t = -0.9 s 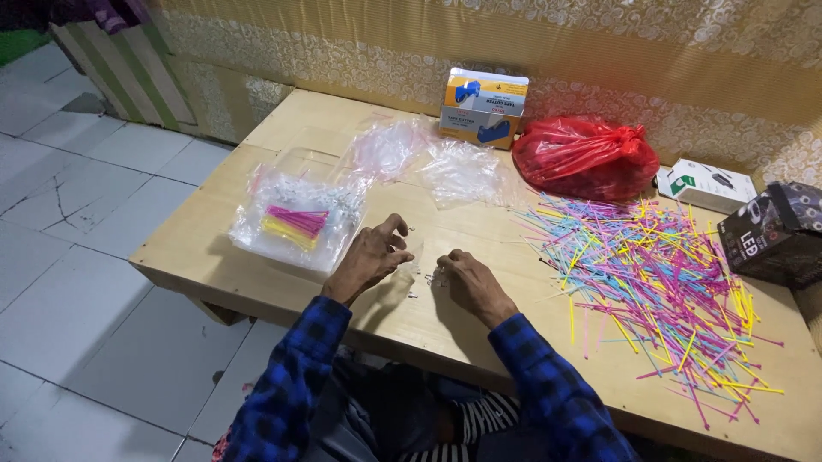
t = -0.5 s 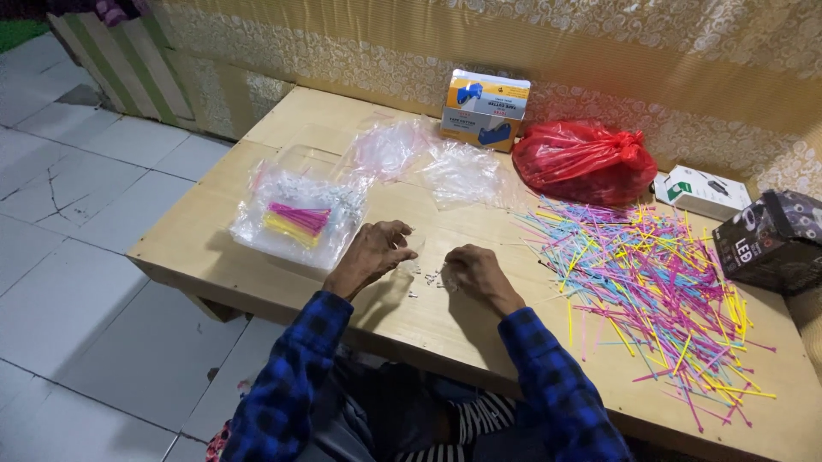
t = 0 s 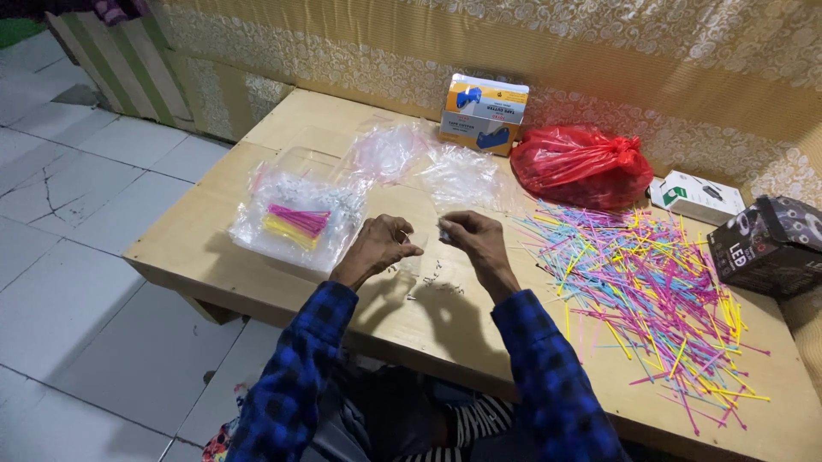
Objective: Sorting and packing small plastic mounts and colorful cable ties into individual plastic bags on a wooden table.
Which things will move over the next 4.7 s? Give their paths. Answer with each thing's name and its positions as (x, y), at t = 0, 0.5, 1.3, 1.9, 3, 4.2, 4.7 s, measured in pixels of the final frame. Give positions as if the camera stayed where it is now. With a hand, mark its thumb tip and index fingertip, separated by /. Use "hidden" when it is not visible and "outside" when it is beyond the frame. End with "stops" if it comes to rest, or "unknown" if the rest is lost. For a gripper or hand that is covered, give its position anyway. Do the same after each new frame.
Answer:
small clear plastic bag: (412, 253) (420, 255) (404, 253) (405, 257) (395, 250) (400, 250) (389, 244)
pinch of small white plastic mounts: (444, 235) (423, 236) hidden hidden hidden hidden hidden
left hand: (419, 253)/(412, 234) (428, 249)/(422, 233) (405, 244)/(400, 226) (408, 257)/(402, 236) (399, 238)/(389, 221) (406, 243)/(398, 226) (393, 232)/(383, 218)
right hand: (441, 221)/(443, 216) (428, 231)/(420, 227) (438, 294)/(429, 265) (445, 259)/(443, 253) (416, 276)/(406, 253) (419, 225)/(414, 214) (424, 238)/(417, 239)

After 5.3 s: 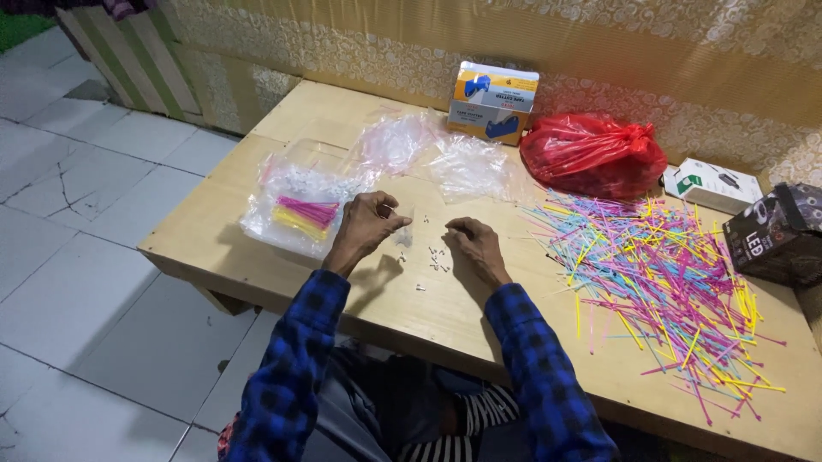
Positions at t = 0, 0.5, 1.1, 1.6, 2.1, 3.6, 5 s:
small clear plastic bag: (402, 231) (405, 223) (419, 225) (426, 231) (439, 224) (453, 223) (452, 220)
left hand: (405, 221)/(396, 204) (409, 216)/(398, 200) (424, 220)/(414, 202) (432, 225)/(422, 205) (440, 215)/(428, 202) (454, 225)/(444, 214) (452, 223)/(443, 219)
right hand: (455, 230)/(447, 225) (435, 232)/(434, 212) (450, 226)/(451, 218) (447, 199)/(449, 187) (448, 228)/(457, 200) (458, 214)/(461, 202) (457, 214)/(461, 200)

